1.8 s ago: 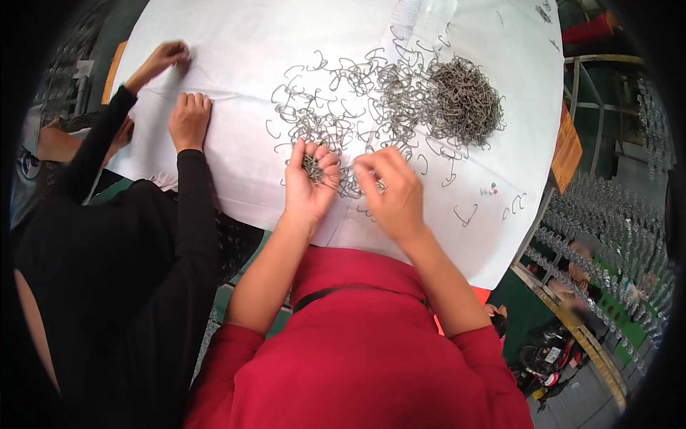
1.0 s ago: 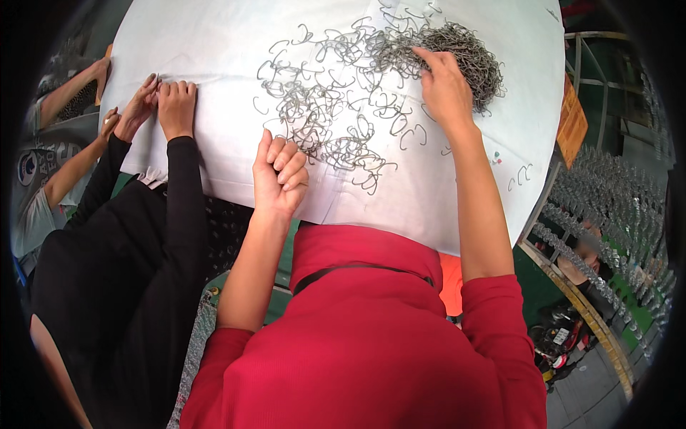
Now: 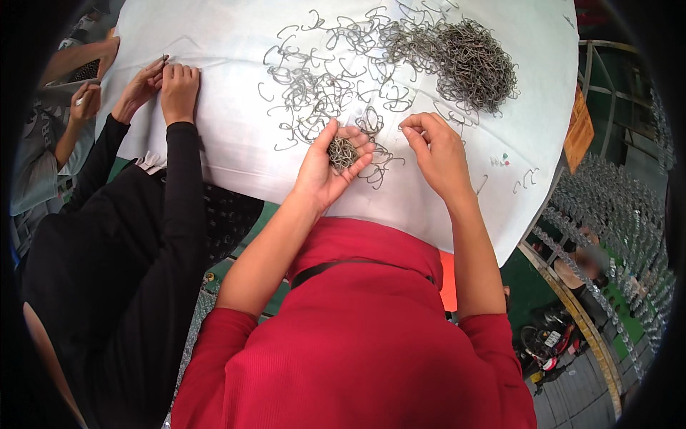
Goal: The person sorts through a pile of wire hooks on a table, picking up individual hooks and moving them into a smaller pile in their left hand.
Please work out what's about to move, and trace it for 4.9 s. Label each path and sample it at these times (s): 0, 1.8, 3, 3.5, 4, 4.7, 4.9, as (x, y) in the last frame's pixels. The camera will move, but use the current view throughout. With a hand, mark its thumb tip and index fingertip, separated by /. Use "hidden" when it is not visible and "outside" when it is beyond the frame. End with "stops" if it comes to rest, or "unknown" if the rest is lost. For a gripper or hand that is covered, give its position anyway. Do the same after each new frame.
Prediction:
small bunch of wire hooks: (342, 152) hidden hidden hidden hidden (281, 149) (282, 146)
left hand: (331, 119)/(351, 133) (281, 111)/(275, 149) stops
right hand: (408, 131)/(406, 130) (365, 99)/(358, 73) (411, 53)/(409, 48) (378, 67)/(384, 53) (401, 79)/(408, 63) (382, 53)/(379, 48) (358, 49)/(364, 47)

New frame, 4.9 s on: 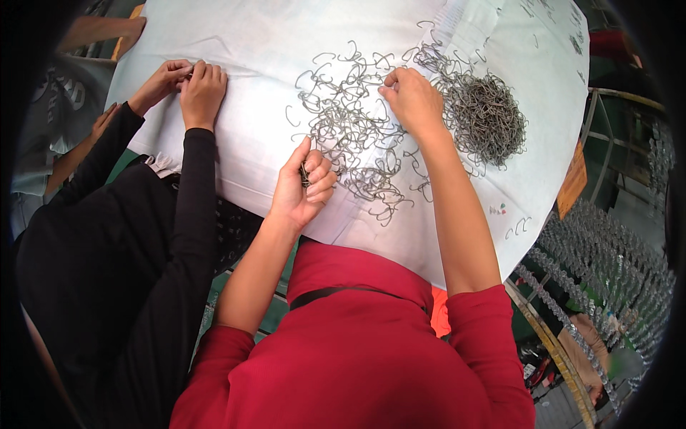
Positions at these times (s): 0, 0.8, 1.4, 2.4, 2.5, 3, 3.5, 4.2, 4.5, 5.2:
small bunch of wire hooks: (303, 175) (302, 177) (300, 175) (303, 178) (304, 175) (301, 177) (300, 174) (295, 172) (296, 174) (319, 174)
left hand: (306, 138)/(304, 169) (298, 140)/(301, 164) (296, 139)/(299, 163) (302, 141)/(301, 164) (300, 137)/(302, 162) (296, 139)/(299, 165) (301, 138)/(299, 161) (294, 136)/(293, 160) (290, 137)/(294, 161) (314, 138)/(323, 154)
right hand: (387, 89)/(392, 87) (408, 104)/(389, 97) (415, 105)/(402, 104) (423, 183)/(415, 163) (431, 173)/(427, 151) (431, 154)/(437, 123) (422, 148)/(416, 116) (424, 133)/(419, 117) (430, 130)/(425, 121) (414, 138)/(420, 137)

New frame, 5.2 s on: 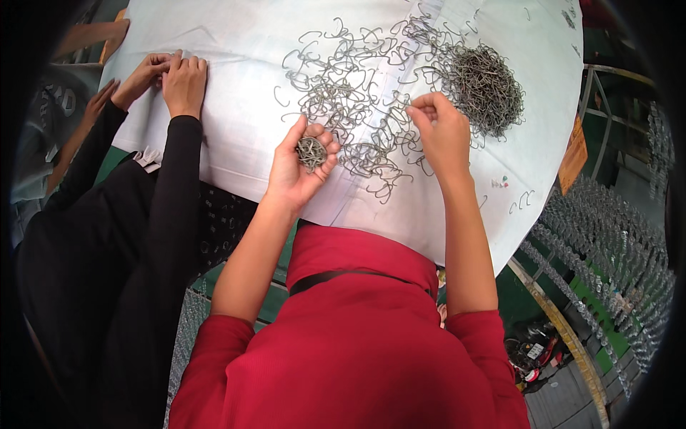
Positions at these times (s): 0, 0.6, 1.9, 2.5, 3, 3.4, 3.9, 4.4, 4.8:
small bunch of wire hooks: (311, 152) (319, 159) (341, 168) (344, 159) (348, 164) (346, 161) (346, 156) (348, 158) (352, 155)
left hand: (304, 116)/(314, 131) (315, 125)/(323, 148) (337, 134)/(355, 149) (337, 123)/(358, 141) (345, 126)/(368, 137) (341, 128)/(359, 141) (339, 121)/(365, 130) (345, 124)/(358, 139) (346, 121)/(371, 131)
right hand: (408, 109)/(414, 109) (381, 387)/(410, 383) (413, 101)/(414, 96) (423, 105)/(427, 104) (404, 124)/(406, 124) (408, 97)/(415, 98) (380, 135)/(383, 138) (429, 104)/(435, 104) (412, 114)/(418, 114)

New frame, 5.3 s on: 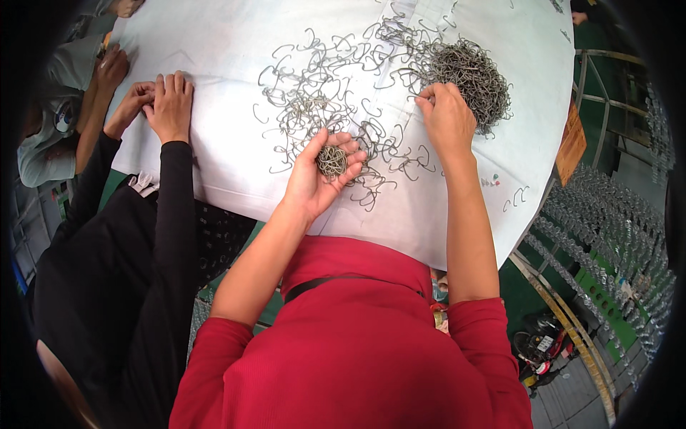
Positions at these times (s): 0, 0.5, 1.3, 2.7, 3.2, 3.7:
small bunch of wire hooks: (331, 161) (333, 161) (327, 145) (311, 159) (297, 157) (297, 143)
left hand: (323, 129)/(345, 137) (324, 127)/(346, 137) (318, 111)/(338, 121) (303, 124)/(320, 143) (292, 112)/(292, 146) (294, 103)/(293, 136)
right hand: (421, 101)/(427, 98) (414, 103)/(422, 100) (386, 57)/(393, 55) (398, 113)/(398, 107) (389, 50)/(389, 38) (411, 33)/(415, 31)

